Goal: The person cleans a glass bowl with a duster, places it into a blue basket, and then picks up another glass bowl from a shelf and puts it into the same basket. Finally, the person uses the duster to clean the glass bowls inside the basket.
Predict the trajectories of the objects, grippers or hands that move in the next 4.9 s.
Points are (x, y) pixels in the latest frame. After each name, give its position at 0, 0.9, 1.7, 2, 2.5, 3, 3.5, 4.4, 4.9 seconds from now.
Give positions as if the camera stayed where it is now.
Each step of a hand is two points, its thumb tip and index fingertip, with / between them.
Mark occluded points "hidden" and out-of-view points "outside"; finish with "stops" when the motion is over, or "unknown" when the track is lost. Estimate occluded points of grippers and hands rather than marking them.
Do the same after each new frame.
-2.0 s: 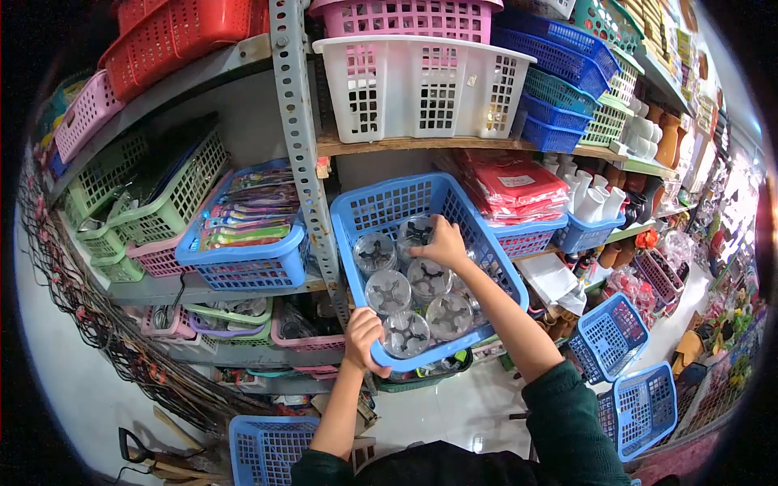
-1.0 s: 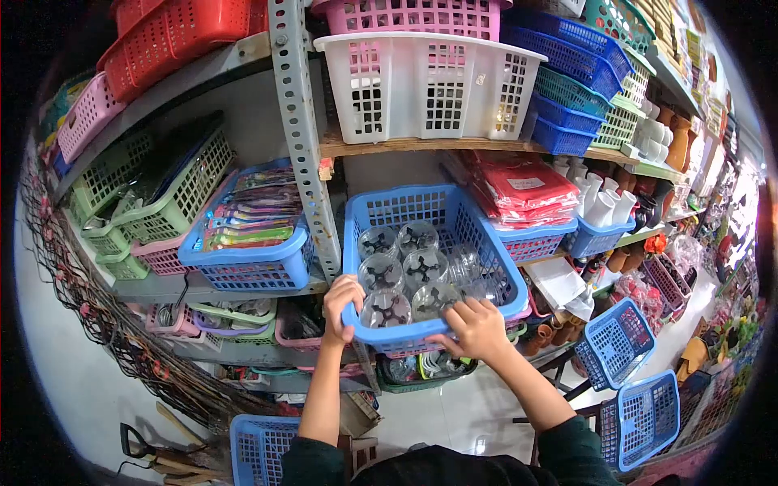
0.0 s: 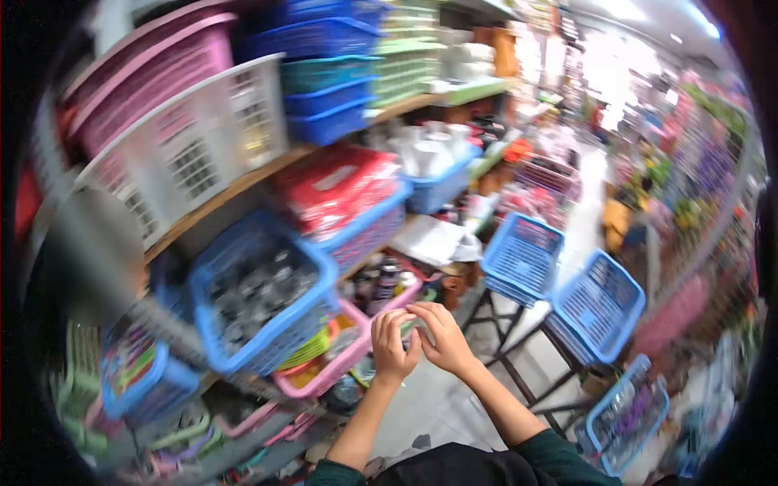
purple and brown duster: (632, 413) (648, 405) (647, 450) (667, 437) (682, 426) (693, 431) (697, 429) (700, 420) (696, 417)
clear glass bowl: hidden (647, 388) (633, 394) (657, 377) (678, 374) (691, 375) (694, 365) (685, 379) (685, 378)
left hand: (417, 331)/(411, 316) (633, 412)/(640, 401) (626, 403)/(633, 381) (657, 379)/(652, 370) (676, 357)/(684, 363) (692, 353)/(698, 357) (695, 343)/(704, 350) (688, 364)/(693, 362) (689, 364)/(693, 359)
right hand: (418, 331)/(412, 307) (609, 434)/(613, 435) outside outside unknown

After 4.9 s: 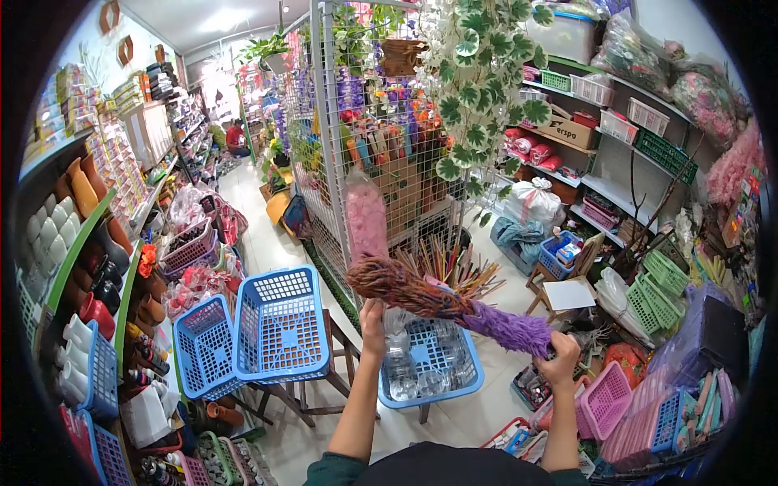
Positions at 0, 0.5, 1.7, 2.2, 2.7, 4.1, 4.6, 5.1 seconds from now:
purple and brown duster: (462, 311) (464, 301) (438, 313) (439, 309) (446, 312) (458, 317) (442, 318) (438, 320)
clear glass bowl: (389, 313) (381, 310) (388, 306) (396, 307) (388, 310) (411, 297) (413, 327) (409, 340)
left hand: (374, 302)/(384, 283) (344, 295)/(378, 287) (358, 290)/(394, 275) (372, 288)/(399, 275) (370, 294)/(381, 277) (424, 314)/(381, 267) (428, 342)/(385, 304) (428, 358)/(383, 318)
right hand: (534, 352)/(545, 341) (530, 346)/(540, 334) (500, 356)/(514, 349) (504, 350)/(518, 341) (518, 348)/(531, 334) (528, 351)/(538, 342) (453, 367)/(460, 362) (438, 354)/(450, 340)

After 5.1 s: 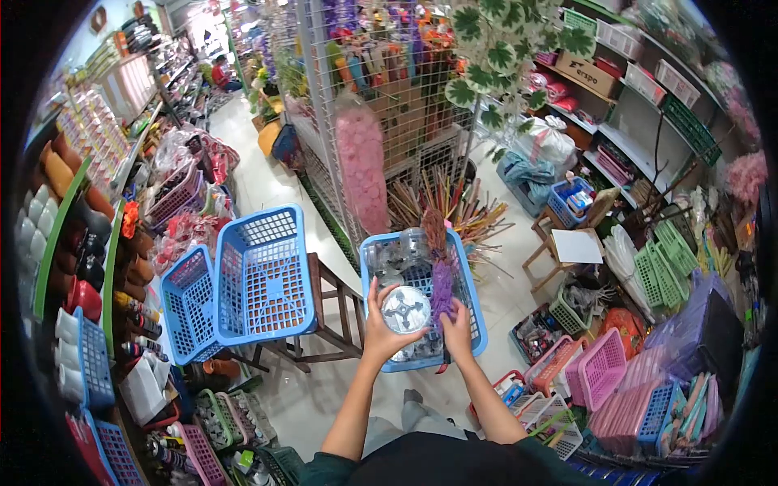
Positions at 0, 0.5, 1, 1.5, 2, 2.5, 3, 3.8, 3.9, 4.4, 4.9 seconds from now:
clear glass bowl: (405, 310) (165, 458) hidden hidden hidden hidden hidden hidden hidden hidden hidden
left hand: (427, 330)/(374, 278) (278, 407)/(192, 397) unknown
right hand: (438, 315)/(453, 297) (250, 439)/(231, 368) unknown

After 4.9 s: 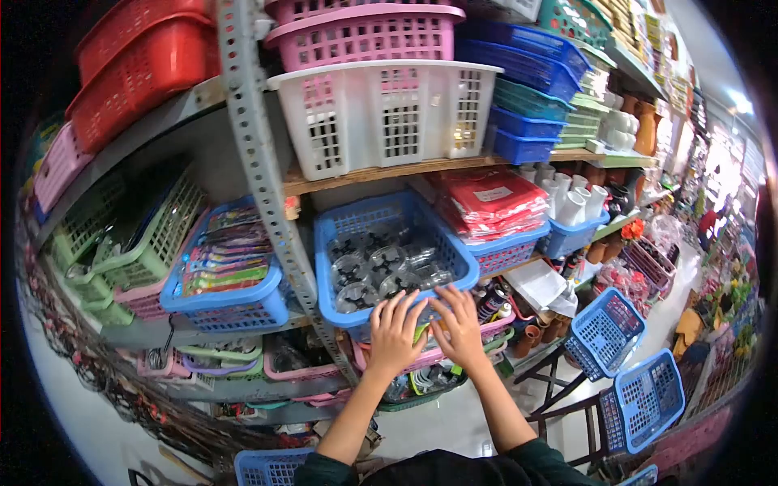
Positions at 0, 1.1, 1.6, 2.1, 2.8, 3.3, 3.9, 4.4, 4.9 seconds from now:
left hand: (425, 330)/(424, 299) outside outside outside/(660, 477) unknown

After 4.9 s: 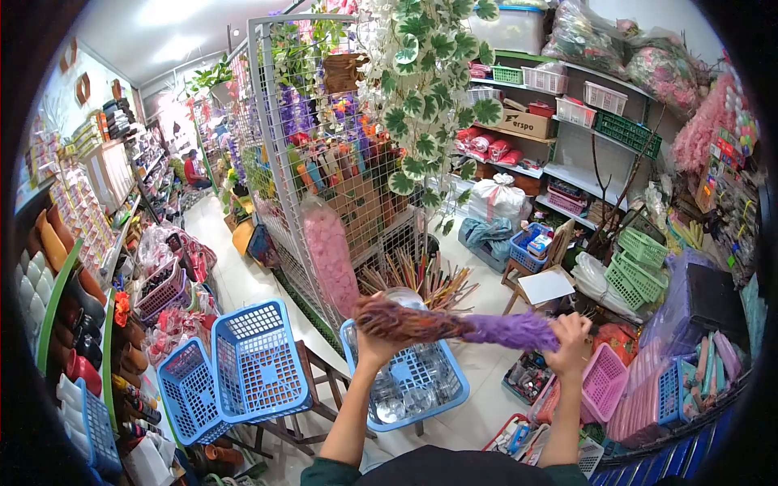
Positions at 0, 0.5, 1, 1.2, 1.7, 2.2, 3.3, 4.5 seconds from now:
purple and brown duster: (464, 327) (460, 307) (454, 310) (447, 310) (445, 318) (446, 308) (442, 314) (411, 361)
clear glass bowl: (399, 311) (385, 314) (378, 323) (379, 329) (352, 329) (367, 316) (372, 309) (367, 354)
left hand: (415, 334)/(383, 298) (382, 323)/(382, 297) (360, 328)/(380, 303) (365, 332)/(386, 309) (313, 332)/(352, 311) (348, 308)/(371, 292) (362, 305)/(373, 295) (344, 340)/(367, 325)
right hand: (541, 345)/(548, 324) (522, 353)/(530, 337) (517, 350)/(522, 335) (510, 351)/(516, 333) (504, 357)/(508, 341) (494, 357)/(495, 346) (495, 356)/(502, 342) (469, 377)/(471, 365)

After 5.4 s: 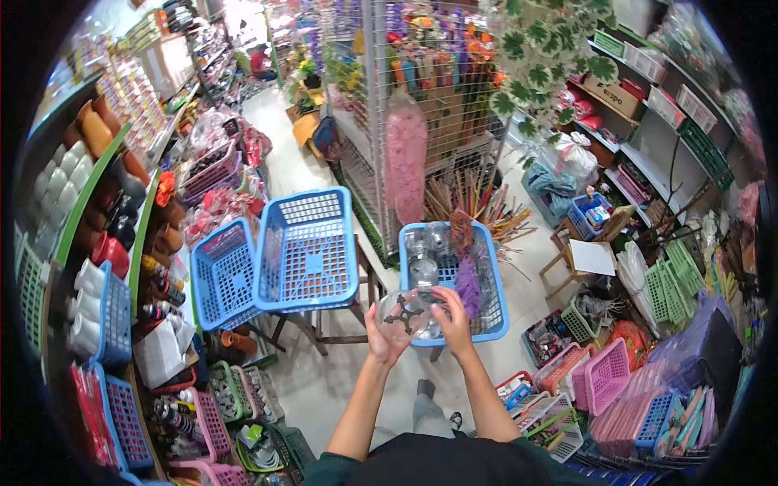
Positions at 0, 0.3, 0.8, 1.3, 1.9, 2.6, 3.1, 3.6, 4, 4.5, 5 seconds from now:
clear glass bowl: (406, 316) (231, 439) hidden hidden hidden hidden hidden hidden hidden hidden hidden
left hand: (371, 303)/(414, 295) (269, 358)/(310, 335) outside/(152, 468) unknown
right hand: (426, 313)/(435, 288) (299, 406)/(297, 337) outside/(132, 475) unknown

